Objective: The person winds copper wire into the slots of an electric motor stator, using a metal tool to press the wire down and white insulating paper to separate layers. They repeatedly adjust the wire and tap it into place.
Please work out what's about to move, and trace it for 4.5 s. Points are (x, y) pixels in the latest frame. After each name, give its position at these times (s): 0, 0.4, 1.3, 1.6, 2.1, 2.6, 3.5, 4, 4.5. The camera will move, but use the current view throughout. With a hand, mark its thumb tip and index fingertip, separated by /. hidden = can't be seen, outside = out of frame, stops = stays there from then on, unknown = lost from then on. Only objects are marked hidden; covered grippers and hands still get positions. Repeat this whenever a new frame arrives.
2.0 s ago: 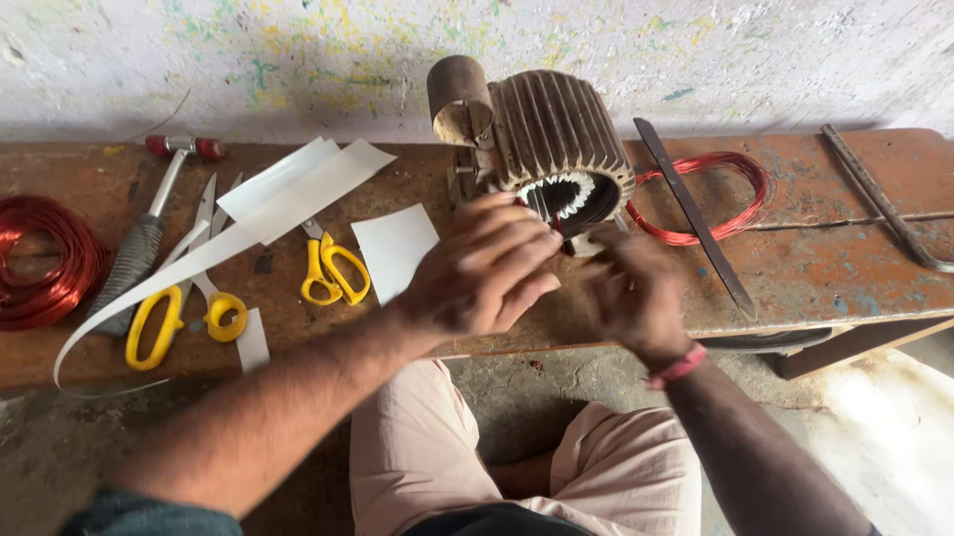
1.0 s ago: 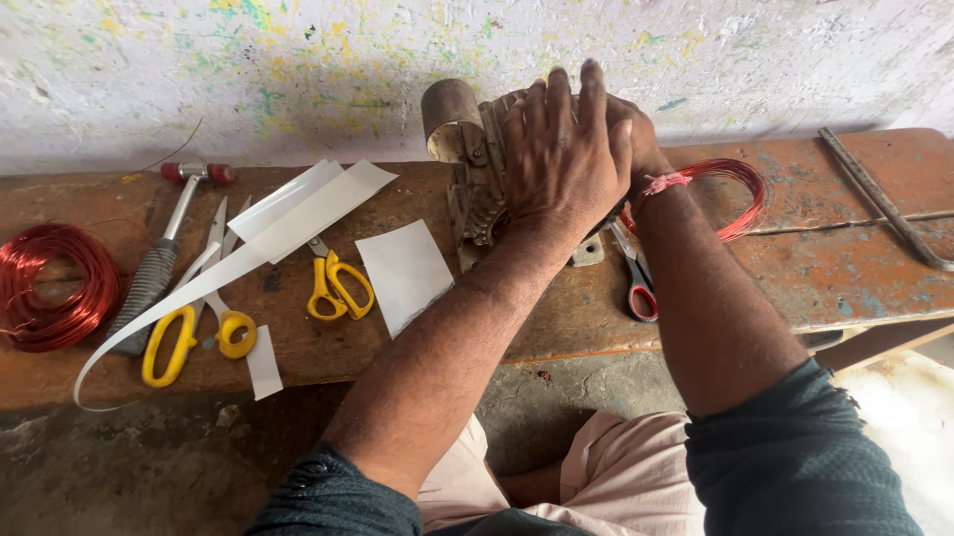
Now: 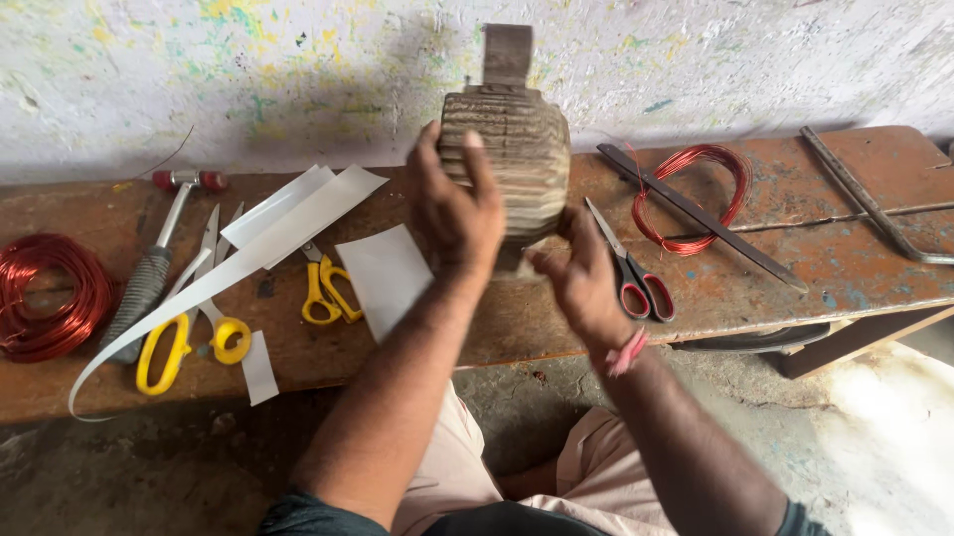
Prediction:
left hand: (467, 134)/(434, 124) (466, 82)/(456, 101) (508, 258)/(513, 198) (502, 249)/(514, 202) (438, 198)/(452, 198) (478, 113)/(486, 117) (448, 114)/(456, 125) (502, 261)/(511, 238) (494, 254)/(508, 219)
right hand: (528, 247)/(537, 206) (432, 308)/(499, 213) (531, 255)/(535, 228) (537, 265)/(538, 240) (519, 231)/(527, 222) (514, 211)/(525, 220) (503, 243)/(521, 219) (521, 259)/(525, 218) (538, 251)/(533, 234)

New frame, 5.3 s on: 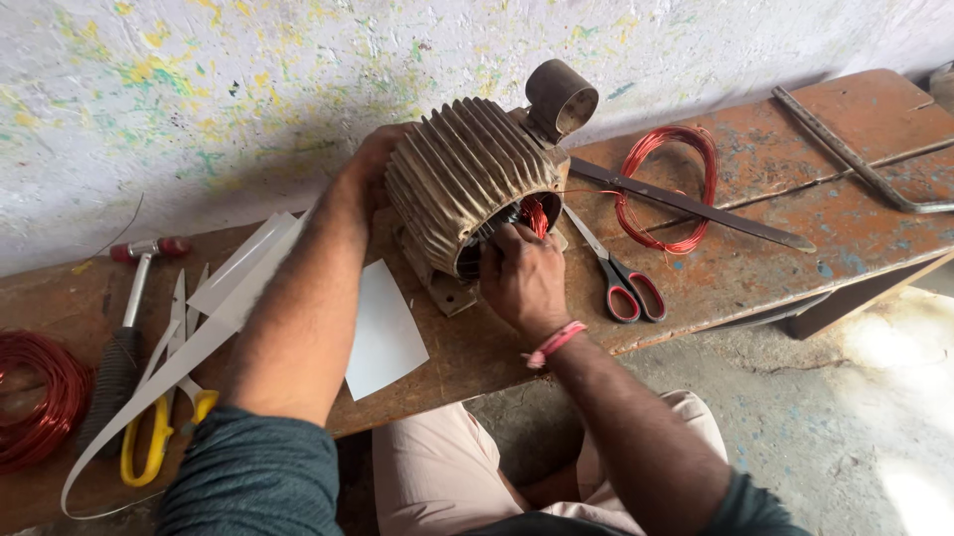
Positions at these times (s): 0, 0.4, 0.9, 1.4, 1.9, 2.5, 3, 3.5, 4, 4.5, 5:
left hand: (420, 127)/(431, 143) (438, 130)/(451, 144) (359, 121)/(369, 127) (482, 288)/(489, 245) (482, 290)/(489, 247) (426, 141)/(428, 143) (431, 161)/(432, 164) (435, 234)/(443, 232) (479, 285)/(477, 258) (486, 302)/(478, 296) (452, 124)/(482, 131)
right hand: (486, 242)/(494, 247) (485, 253)/(494, 253) (492, 289)/(496, 253) (513, 289)/(507, 244) (524, 279)/(514, 260) (487, 242)/(499, 244) (487, 241)/(489, 233) (509, 277)/(509, 233) (511, 290)/(510, 246) (509, 288)/(509, 257) (494, 262)/(501, 249)

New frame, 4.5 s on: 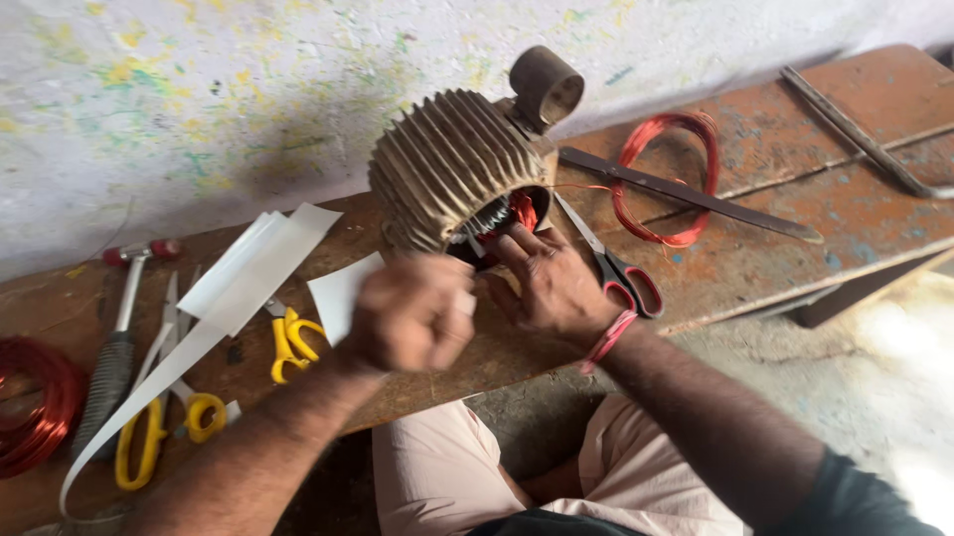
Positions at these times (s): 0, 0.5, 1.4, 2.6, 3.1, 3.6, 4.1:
left hand: (461, 300)/(453, 294) (427, 120)/(460, 126) (414, 141)/(414, 155) (379, 122)/(374, 132) (481, 300)/(482, 248) (485, 292)/(478, 241) (354, 157)/(355, 148)
right hand: (490, 285)/(489, 254) (479, 260)/(486, 246) (472, 272)/(485, 245) (481, 285)/(490, 255) (496, 277)/(502, 251) (499, 266)/(505, 262) (478, 242)/(488, 243)

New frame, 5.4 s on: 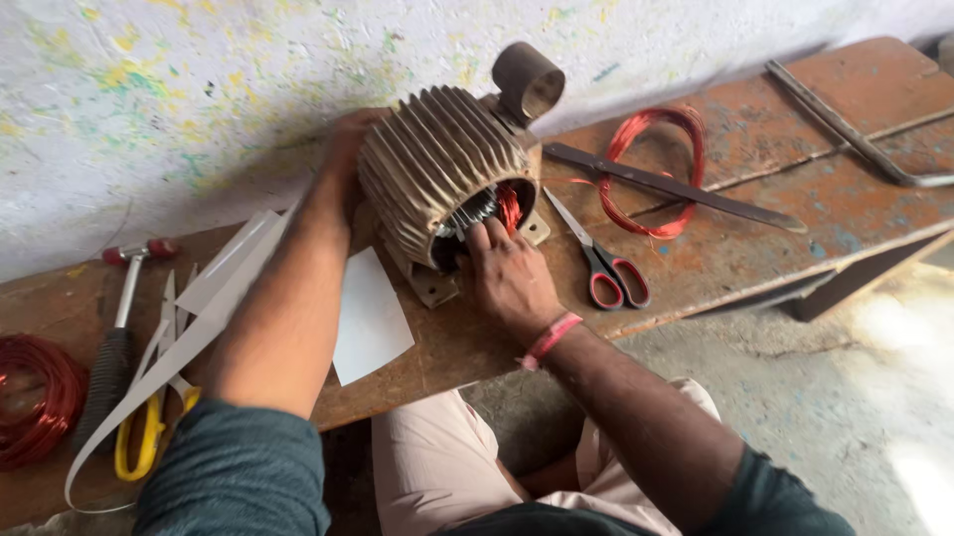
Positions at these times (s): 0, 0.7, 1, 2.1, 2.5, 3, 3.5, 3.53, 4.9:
left hand: (364, 118)/(369, 124) (467, 286)/(461, 228) (465, 281)/(462, 224) (402, 118)/(422, 121) (406, 139)/(412, 142) (381, 193)/(376, 185) (463, 270)/(463, 200) (463, 269)/(460, 200) (449, 109)/(461, 126)
right hand: (462, 260)/(476, 237) (477, 268)/(476, 234) (483, 251)/(480, 245) (466, 259)/(468, 241) (456, 254)/(464, 237) (469, 267)/(467, 228) (471, 250)/(471, 224) (470, 248)/(471, 224) (461, 240)/(468, 241)

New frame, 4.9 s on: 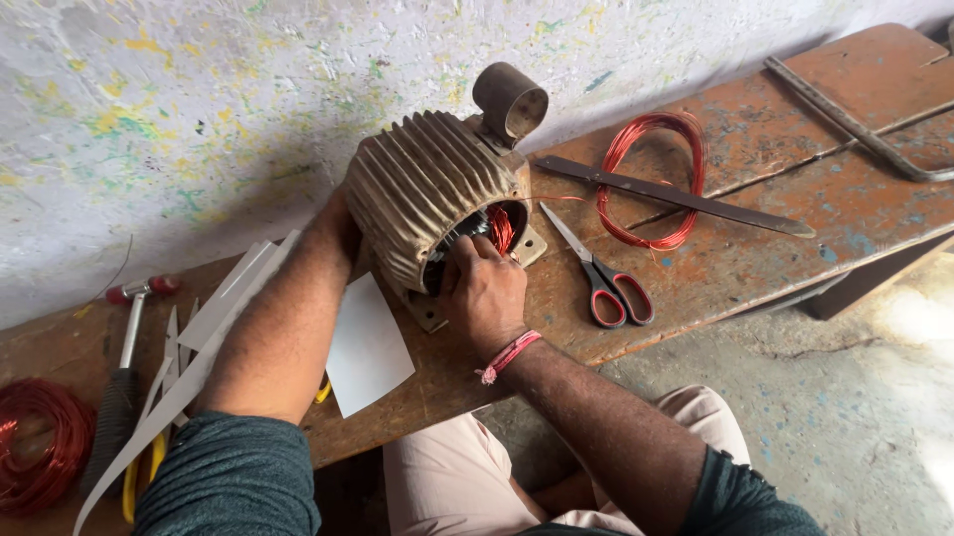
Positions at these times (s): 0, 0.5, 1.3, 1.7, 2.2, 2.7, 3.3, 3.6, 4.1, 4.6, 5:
ribbed metal motor stator: (438, 201) (438, 201) (438, 201) (438, 201) (438, 201) (427, 208) (445, 219) stops
L-shaped metal socket wrench: (844, 121) (844, 121) (844, 121) (844, 121) (836, 145) (842, 197) (563, 414) (522, 364) (521, 342) (505, 336) (501, 330)
left hand: (431, 135)/(444, 150) (373, 168)/(368, 180) (379, 168)/(374, 187) (377, 170)/(377, 189) (386, 206)/(356, 148) (447, 216)/(461, 174) (441, 212)/(463, 179) stops
right hand: (449, 263)/(456, 264) (452, 282)/(457, 260) (440, 307)/(458, 264) (433, 302)/(447, 264) (842, 148)/(850, 152) (851, 192)/(833, 201) (558, 412)/(543, 341) (504, 326)/(485, 271) (509, 331)/(494, 281) (499, 325)/(476, 278) (493, 316)/(468, 265)

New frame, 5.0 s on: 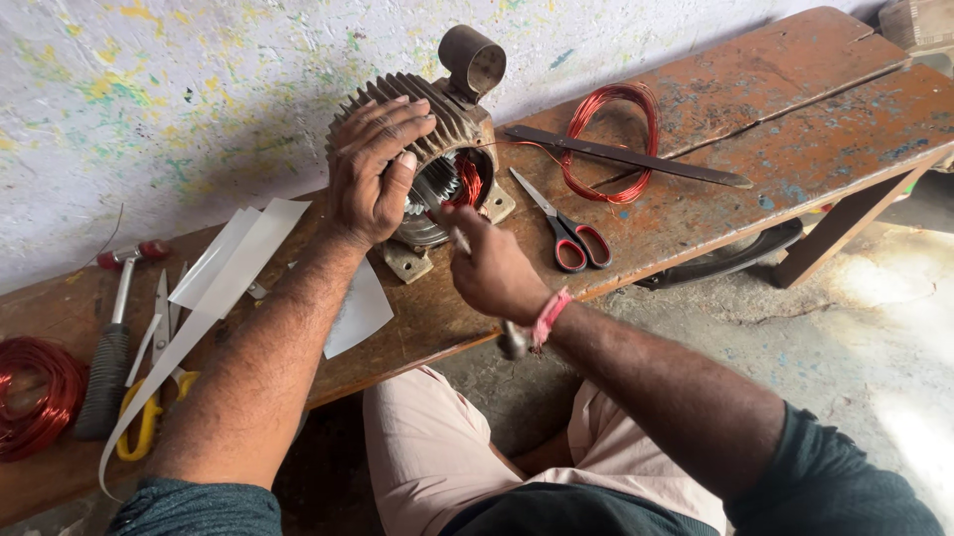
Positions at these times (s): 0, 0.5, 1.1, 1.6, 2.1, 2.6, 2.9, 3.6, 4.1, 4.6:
L-shaped metal socket wrench: (461, 243) (467, 233) (470, 248) (472, 263) (471, 256) (466, 248) (460, 241) (467, 246) (467, 269) (484, 268)
right hand: (465, 256)/(442, 212) (470, 248)/(450, 213) (476, 264)/(460, 226) (476, 275)/(460, 233) (471, 266)/(459, 227) (465, 257)/(448, 221) (462, 248)/(447, 215) (467, 258)/(454, 219) (469, 270)/(457, 233) (482, 279)/(466, 238)

